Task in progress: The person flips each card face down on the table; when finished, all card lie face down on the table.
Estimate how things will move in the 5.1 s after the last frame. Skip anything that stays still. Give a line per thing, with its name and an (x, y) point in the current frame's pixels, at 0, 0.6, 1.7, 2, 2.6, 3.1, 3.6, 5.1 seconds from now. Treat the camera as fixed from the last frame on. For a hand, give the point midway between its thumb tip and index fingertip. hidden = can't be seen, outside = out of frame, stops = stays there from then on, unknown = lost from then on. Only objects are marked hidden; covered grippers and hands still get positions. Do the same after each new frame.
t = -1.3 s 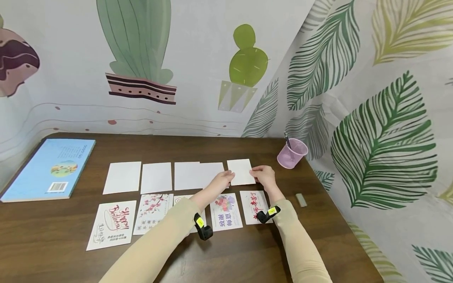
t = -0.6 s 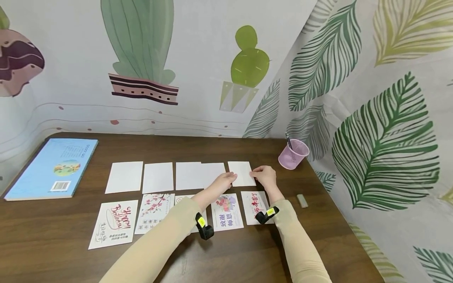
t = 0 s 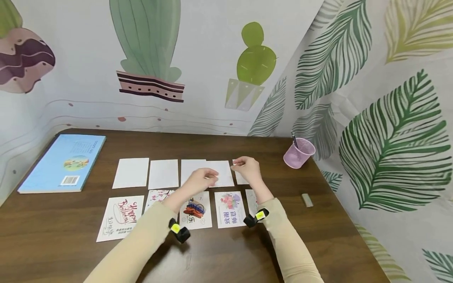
white Happy Birthday card: (121, 218) (121, 218) (119, 218) (119, 217) (120, 214) (120, 203) (123, 192) (120, 206)
left hand: (218, 177) (139, 192) (115, 207) (115, 205) (114, 209) (115, 198) (123, 183) (110, 196)
right hand: (234, 165) (176, 181) (135, 222) (135, 222) (135, 221) (120, 202) (119, 180) (136, 199)

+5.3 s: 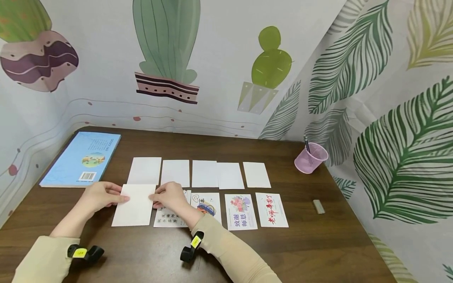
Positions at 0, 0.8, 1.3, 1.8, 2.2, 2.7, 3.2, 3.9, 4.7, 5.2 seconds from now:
card with pink blossom branch: (172, 209) (172, 209) (172, 209) (172, 209) (172, 208) (172, 207) (169, 205) (168, 197) (172, 187) (176, 195)
left hand: (124, 195) (123, 197) (135, 191) (159, 190) (161, 191) (160, 192) (161, 191) (160, 188) (175, 181) (165, 179)
right hand: (150, 198) (152, 197) (159, 192) (181, 192) (183, 199) (182, 202) (181, 202) (176, 195) (173, 177) (188, 185)

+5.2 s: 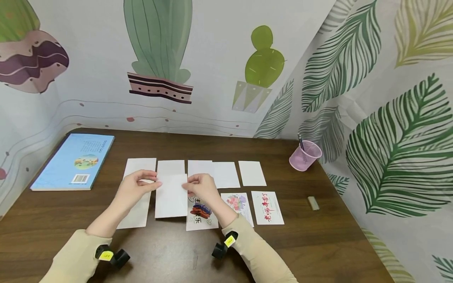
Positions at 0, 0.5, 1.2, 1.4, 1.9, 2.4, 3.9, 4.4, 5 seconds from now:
card with pink blossom branch: (171, 196) (169, 206) stops
card with red and blue cake drawing: (202, 211) (202, 211) (202, 211) (202, 211) (202, 211) (202, 211) (202, 207) (203, 204) (204, 192)
left hand: (160, 180) (156, 193) (154, 196) (154, 196) (158, 188) (188, 190) (197, 203) (198, 201) (204, 183)
right hand: (183, 185) (182, 196) (182, 201) (182, 201) (199, 190) (212, 193) (212, 195) (208, 199) (208, 187)

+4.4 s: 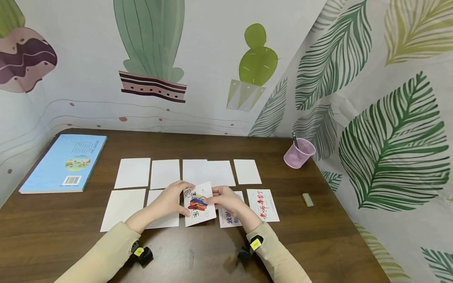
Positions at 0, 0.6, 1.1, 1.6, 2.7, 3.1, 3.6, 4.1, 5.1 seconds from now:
card with red and blue cake drawing: (199, 204) (199, 191) (197, 185) (197, 189) (199, 204) (199, 207) stops
left hand: (193, 200) (199, 182) (201, 178) (195, 179) (186, 194) (183, 194) (185, 194) (189, 191) (227, 202)
right hand: (204, 198) (203, 187) (197, 184) (202, 182) (212, 194) (212, 198) (211, 199) (216, 197) (243, 194)

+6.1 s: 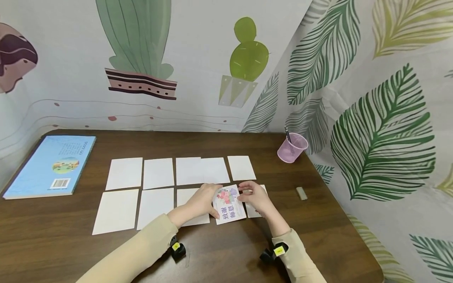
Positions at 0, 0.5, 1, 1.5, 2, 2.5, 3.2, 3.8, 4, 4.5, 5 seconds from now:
card with bouquet and purple text: (229, 204) (230, 203) (230, 197) (228, 193) (226, 187) (227, 188) (227, 200) (225, 202) stops
left hand: (222, 202) (223, 202) (225, 190) (227, 182) (229, 178) (221, 181) (212, 189) (208, 190) (208, 191) (209, 192) (218, 188)
right hand: (239, 193) (234, 196) (234, 191) (231, 187) (225, 183) (237, 182) (238, 191) (235, 194) (235, 194) (235, 195) (246, 190)

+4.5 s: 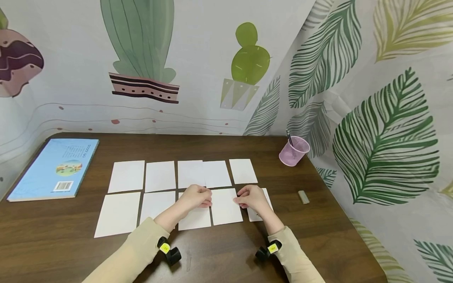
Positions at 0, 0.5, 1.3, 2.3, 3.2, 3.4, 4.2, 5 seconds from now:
white card with red Chinese calligraphy: (259, 204) (259, 204) (259, 204) (259, 204) (260, 201) (261, 199) (252, 189) (250, 191)
left hand: (211, 195) (219, 191) (250, 195) (248, 197) (249, 198) (248, 196) (252, 181) (243, 190)
right hand: (237, 199) (247, 193) (269, 197) (267, 193) (261, 195) (262, 193) (249, 184) (258, 182)

